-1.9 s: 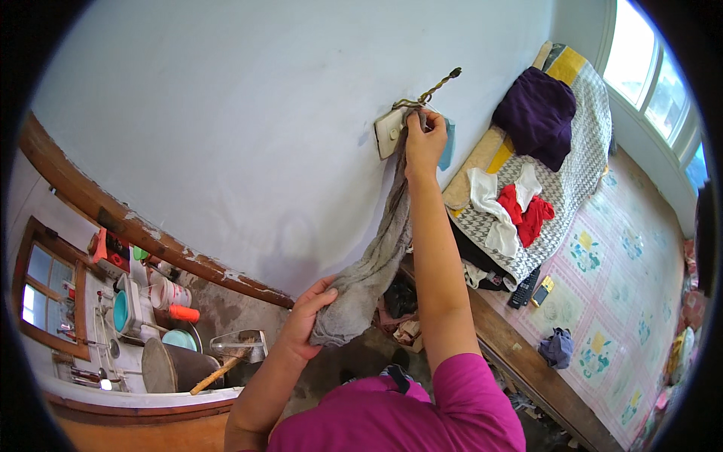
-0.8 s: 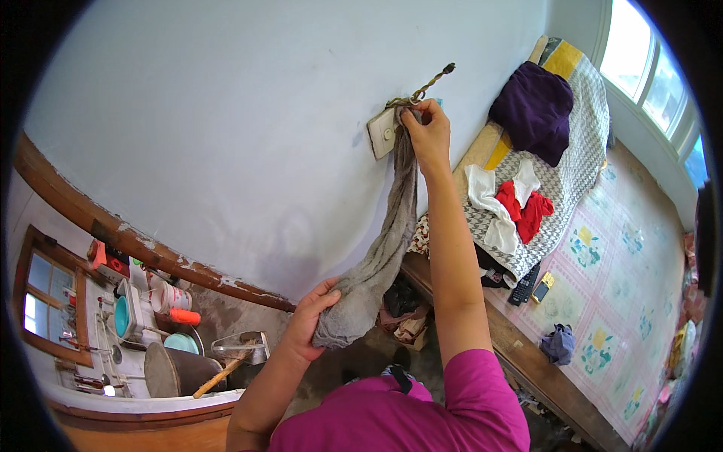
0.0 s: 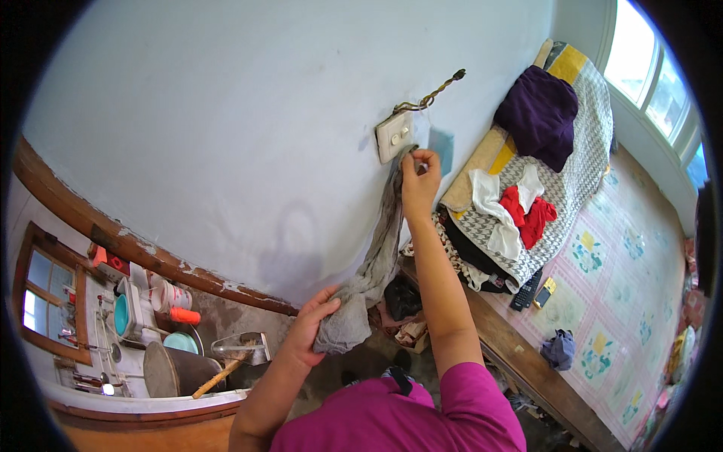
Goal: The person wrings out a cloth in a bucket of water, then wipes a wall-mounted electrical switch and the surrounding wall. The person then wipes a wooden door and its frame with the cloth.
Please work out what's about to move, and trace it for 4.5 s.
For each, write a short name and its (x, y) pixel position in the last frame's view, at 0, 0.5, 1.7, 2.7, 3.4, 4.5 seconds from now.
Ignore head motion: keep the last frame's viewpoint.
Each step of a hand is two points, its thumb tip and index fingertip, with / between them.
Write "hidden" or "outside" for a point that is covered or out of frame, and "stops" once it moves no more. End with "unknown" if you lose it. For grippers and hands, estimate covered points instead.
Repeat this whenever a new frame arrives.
grey cloth: (374, 271) (378, 272) (377, 276) (373, 288) (370, 281) (377, 274)
right hand: (411, 154)/(416, 154) (411, 145)/(420, 144) (420, 116)/(426, 114) (395, 136)/(396, 127) (388, 136)/(385, 127) (423, 125)/(424, 118)

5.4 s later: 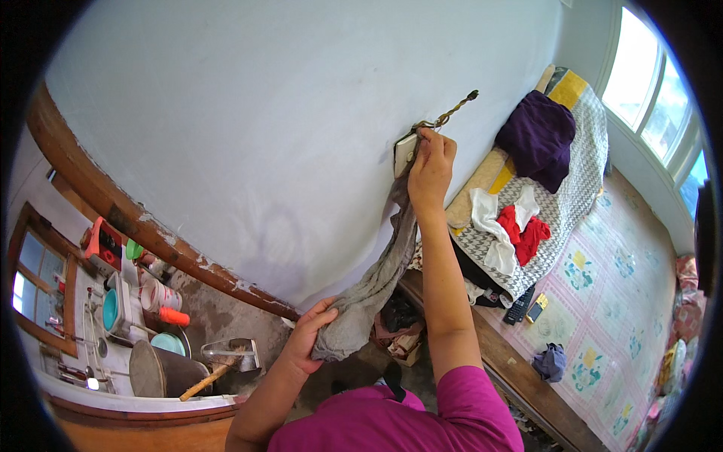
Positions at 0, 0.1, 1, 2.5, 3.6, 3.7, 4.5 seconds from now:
right hand: (425, 143)/(423, 131) (423, 144)/(421, 132) (405, 157)/(399, 152) (427, 141)/(420, 130) (440, 140)/(438, 132) (438, 140)/(436, 131) (431, 150)/(430, 144)

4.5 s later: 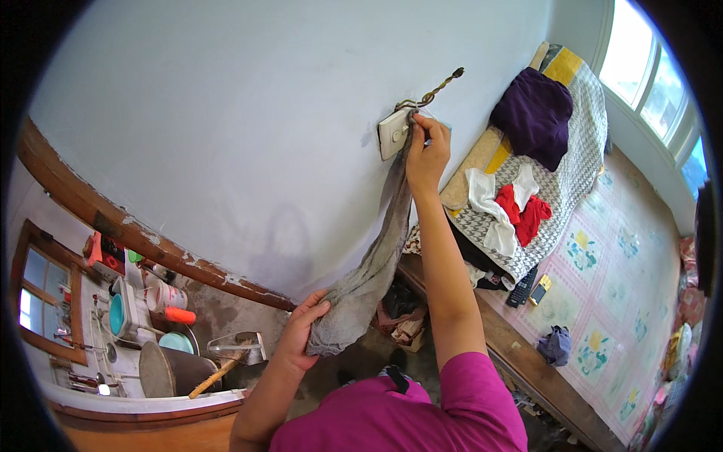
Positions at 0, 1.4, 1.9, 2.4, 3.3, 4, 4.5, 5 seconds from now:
grey cloth: (374, 269) (370, 285) (363, 282) (365, 285) (392, 134) (408, 169) (409, 163) (417, 131)
left hand: (327, 304)/(334, 290) (336, 302)/(345, 287) (329, 302)/(338, 289) (337, 256)/(352, 249) (115, 243)/(81, 227) (118, 221)/(79, 204) (122, 216)/(83, 203) (123, 216)/(84, 203)
right hand: (419, 130)/(417, 123) (393, 152)/(393, 146) (390, 157)/(387, 152) (388, 267)/(380, 264) (383, 142)/(393, 141) (397, 169)/(406, 167) (400, 164)/(405, 164) (408, 133)/(414, 135)

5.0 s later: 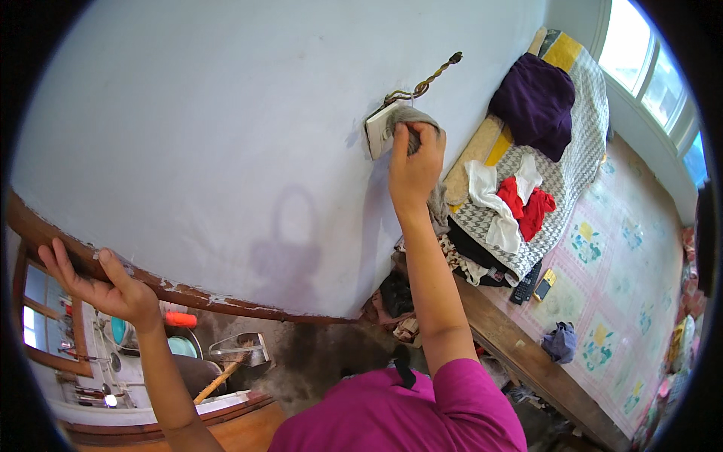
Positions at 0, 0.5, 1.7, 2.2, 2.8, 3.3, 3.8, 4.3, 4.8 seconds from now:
grey cloth: (412, 124) (384, 185) (418, 139) (403, 158) (377, 174) (390, 180) (393, 189) (402, 143) (411, 122)
right hand: (402, 127)/(410, 129) (404, 124)/(408, 125) (409, 140)/(414, 140) (401, 156)/(407, 155) (370, 171)/(376, 172) (396, 136)/(400, 143) (404, 127)/(406, 133) (398, 132)/(402, 138) (398, 126)/(408, 126)

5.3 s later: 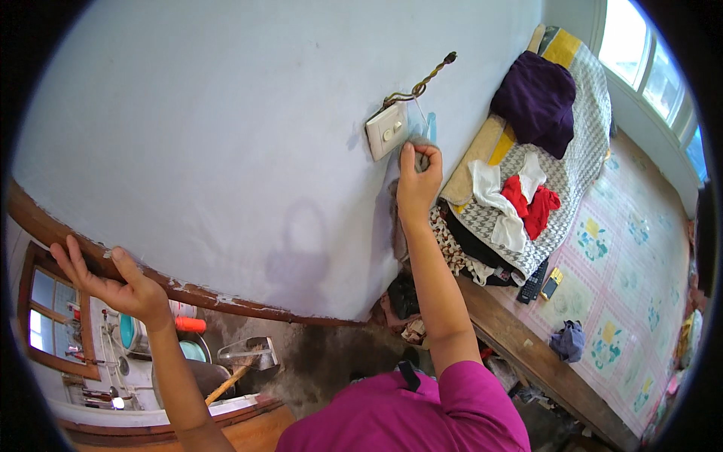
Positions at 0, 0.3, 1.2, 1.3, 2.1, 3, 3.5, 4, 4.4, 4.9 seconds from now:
grey cloth: (416, 160) (364, 212) (412, 114) (413, 109) (418, 133) (418, 133) (383, 213) (402, 168) (401, 169) (394, 160)
right hand: (403, 147)/(410, 151) (368, 160)/(377, 165) (407, 117)/(414, 114) (406, 117)/(413, 115) (411, 137)/(420, 135) (408, 135)/(419, 136) (390, 152)/(395, 156) (385, 162)/(395, 164) (388, 162)/(400, 162) (383, 157)/(394, 158)

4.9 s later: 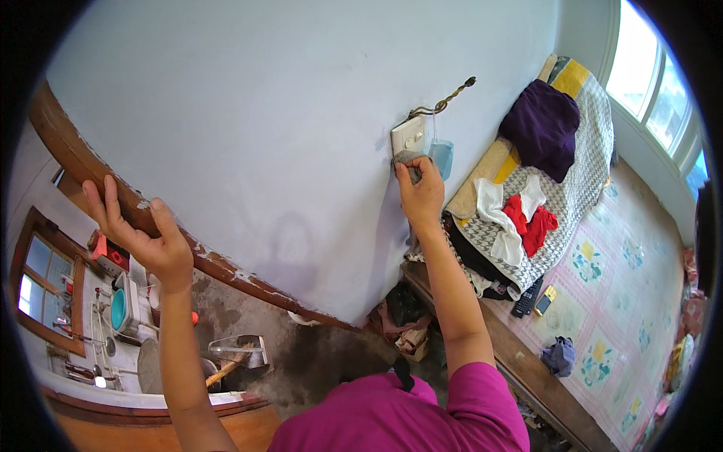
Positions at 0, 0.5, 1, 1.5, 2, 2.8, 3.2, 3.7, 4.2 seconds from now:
grey cloth: (410, 167) (411, 170) (407, 232) (403, 199) (399, 250) (420, 224) (433, 180) (402, 226) (421, 176)
right hand: (400, 164)/(410, 165) (398, 162)/(406, 164) (408, 155)/(407, 163) (402, 156)/(402, 164) (399, 163)/(404, 167) (423, 145)/(426, 145) (432, 133)/(433, 135) (424, 160)/(421, 164) (419, 167)/(425, 158)

